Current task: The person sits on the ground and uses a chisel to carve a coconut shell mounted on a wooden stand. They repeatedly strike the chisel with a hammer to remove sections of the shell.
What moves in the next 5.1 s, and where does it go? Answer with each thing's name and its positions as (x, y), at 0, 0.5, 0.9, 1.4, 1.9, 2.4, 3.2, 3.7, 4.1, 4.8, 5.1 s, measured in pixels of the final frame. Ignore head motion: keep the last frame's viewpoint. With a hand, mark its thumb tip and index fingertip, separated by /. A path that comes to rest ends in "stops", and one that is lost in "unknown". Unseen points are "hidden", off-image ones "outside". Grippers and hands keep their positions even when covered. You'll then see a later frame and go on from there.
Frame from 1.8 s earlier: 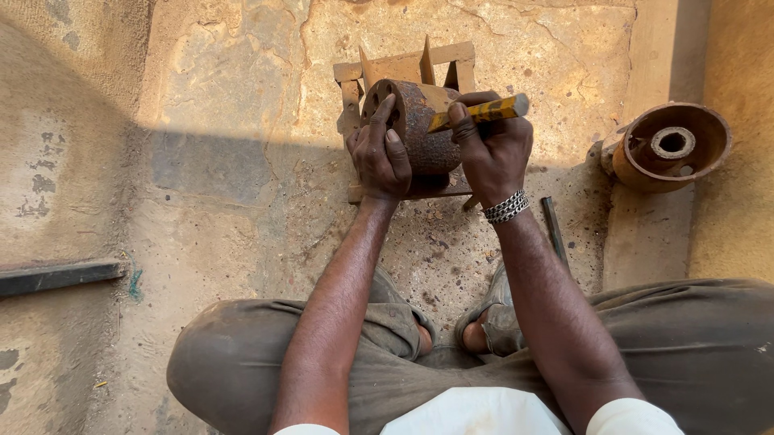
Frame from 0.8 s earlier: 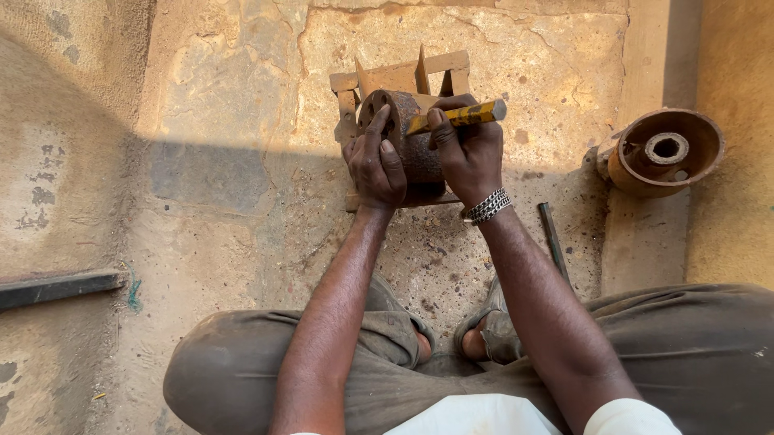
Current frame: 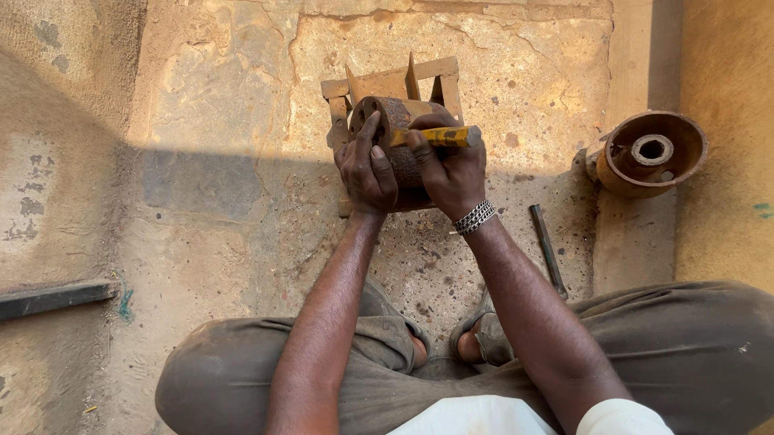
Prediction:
yellow metal chisel: (435, 137) (419, 171) (426, 169) (501, 141) (462, 162) (490, 154) (496, 156) (479, 160) (496, 155) (488, 136) (495, 133)
rusty cylindrical shell with holes: (397, 140) (378, 192) (378, 182) (398, 149) stops
left hand: (376, 148)/(374, 114) (358, 193)/(352, 162) (362, 158)/(322, 146) (388, 140)/(368, 103) (390, 137)/(370, 98) (379, 123)/(358, 93) (379, 116)/(354, 88) (382, 115)/(356, 87) (380, 115)/(354, 86) (388, 119)/(360, 90) (388, 120)/(361, 87)
right hand: (414, 135)/(415, 127) (401, 170)/(405, 165) (411, 179)/(411, 171) (500, 133)/(488, 124) (442, 152)/(446, 153) (483, 139)/(479, 137) (483, 141)/(482, 141) (462, 147)/(464, 152) (481, 143)/(479, 144) (478, 128)/(481, 133) (483, 121)/(482, 133)

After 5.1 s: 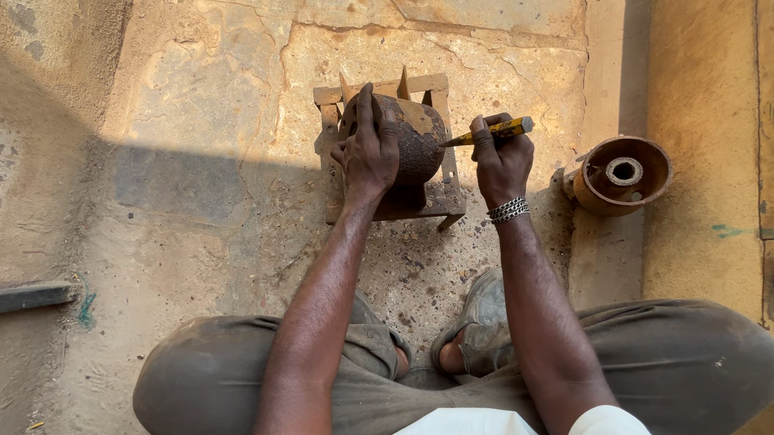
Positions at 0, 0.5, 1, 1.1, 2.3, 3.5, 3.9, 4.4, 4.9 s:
right hand: (477, 121)/(475, 133) (471, 126)/(472, 135) (468, 125)/(469, 132) (475, 121)/(474, 132) (499, 113)/(489, 119) (469, 121)/(469, 131) (490, 118)/(489, 118) (466, 128)/(469, 126) (468, 124)/(484, 118)

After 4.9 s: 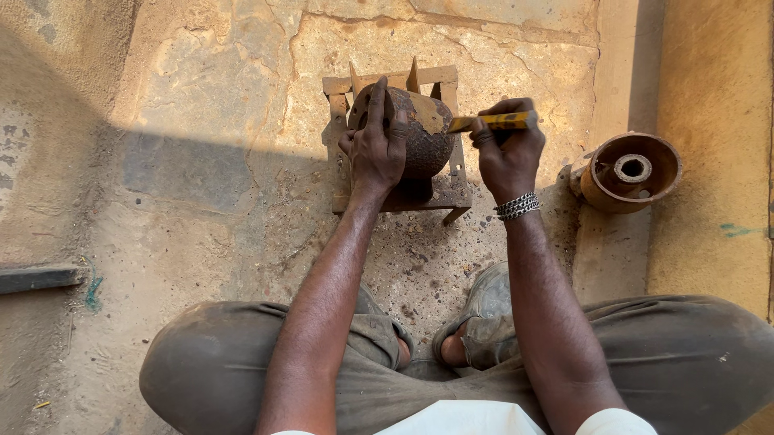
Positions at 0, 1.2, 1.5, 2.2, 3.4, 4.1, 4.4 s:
yellow metal chisel: (492, 122) (503, 117) (510, 118) (499, 124) (487, 131) (507, 126) (511, 121)
right hand: (481, 118)/(497, 112) (485, 112)/(501, 106) (491, 109)/(506, 104) (489, 114)/(500, 113) (470, 127)/(480, 124) (489, 119)/(498, 116) (500, 115)/(511, 112)

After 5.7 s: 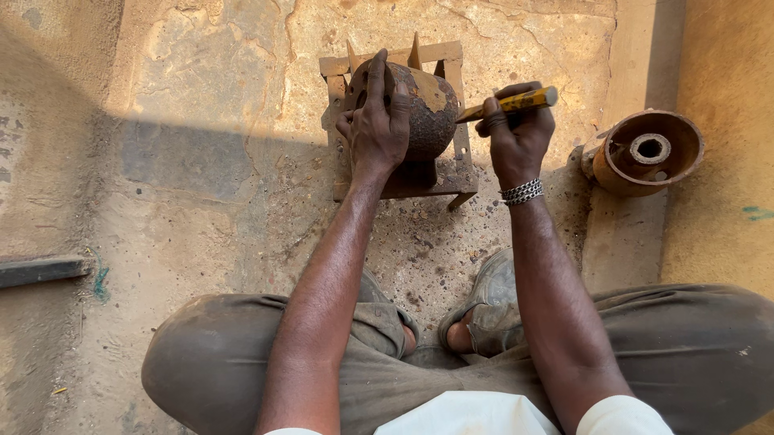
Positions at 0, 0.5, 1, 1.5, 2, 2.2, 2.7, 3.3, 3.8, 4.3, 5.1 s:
yellow metal chisel: (507, 105) (491, 104) (525, 95) (507, 106) (490, 113) (483, 110) (504, 108) (506, 105) (510, 104) (490, 117) (487, 110)
left hand: (402, 87)/(374, 49) (404, 91)/(376, 53) (403, 99)/(375, 56) (403, 98)/(377, 57) (406, 99)/(380, 56) (409, 102)/(383, 59) (406, 108)/(383, 65) stops
right hand: (486, 95)/(496, 93) (479, 97)/(488, 96) (519, 86)/(526, 86) (490, 94)/(499, 92) (467, 102)/(473, 98) (471, 98)/(476, 99) (489, 96)/(495, 93) (494, 94)/(502, 91) (488, 93)/(495, 93) (467, 106)/(475, 107) (472, 97)/(480, 99)

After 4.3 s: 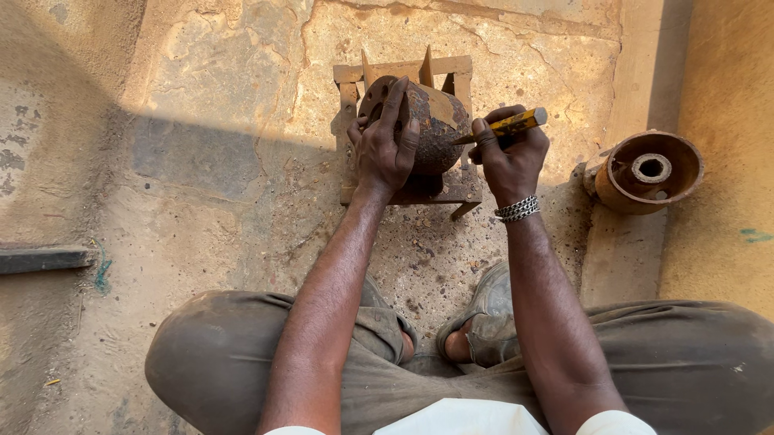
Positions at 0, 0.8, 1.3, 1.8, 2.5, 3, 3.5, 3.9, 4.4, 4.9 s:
yellow metal chisel: (499, 128) (496, 121) (528, 116) (497, 111) (504, 110) (498, 111) (471, 127) (496, 119) (469, 122) (461, 127)
left hand: (416, 117)/(397, 73) (416, 119)/(399, 75) (415, 123)/(397, 78) (414, 119)/(397, 75) (408, 117)/(396, 76) (405, 119)/(394, 78) (406, 118)/(395, 75) (401, 117)/(395, 78) (401, 124)/(402, 84) (400, 124)/(401, 87)
right hand: (477, 117)/(485, 118) (482, 108)/(490, 111) (514, 104)/(514, 106) (484, 111)/(498, 95) (487, 108)/(502, 100) (475, 104)/(481, 98) (453, 121)/(459, 114) (473, 113)/(480, 103) (447, 119)/(450, 116) (439, 122)/(443, 118)

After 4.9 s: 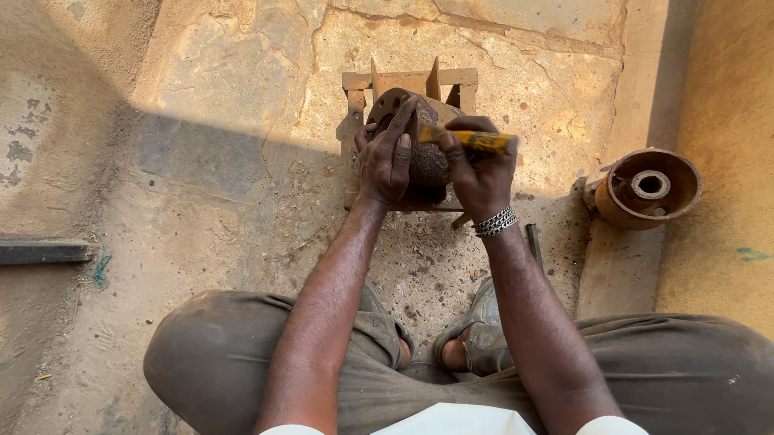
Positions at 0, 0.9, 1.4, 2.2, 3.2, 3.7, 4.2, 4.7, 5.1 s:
yellow metal chisel: (467, 139) (467, 145) (488, 147) (492, 145) (479, 152) (501, 133) (508, 134) (533, 130) (506, 130)
left hand: (407, 134)/(410, 98) (405, 135)/(408, 99) (404, 136)/(408, 101) (403, 136)/(408, 100) (404, 129)/(405, 91) (405, 117)/(398, 80) stops
right hand: (446, 133)/(450, 129) (447, 138)/(449, 135) (476, 138)/(476, 126) (467, 140)/(468, 132) (459, 141)/(458, 139) (494, 121)/(489, 129) (504, 123)/(501, 124) (530, 123)/(523, 118) (496, 118)/(491, 125)

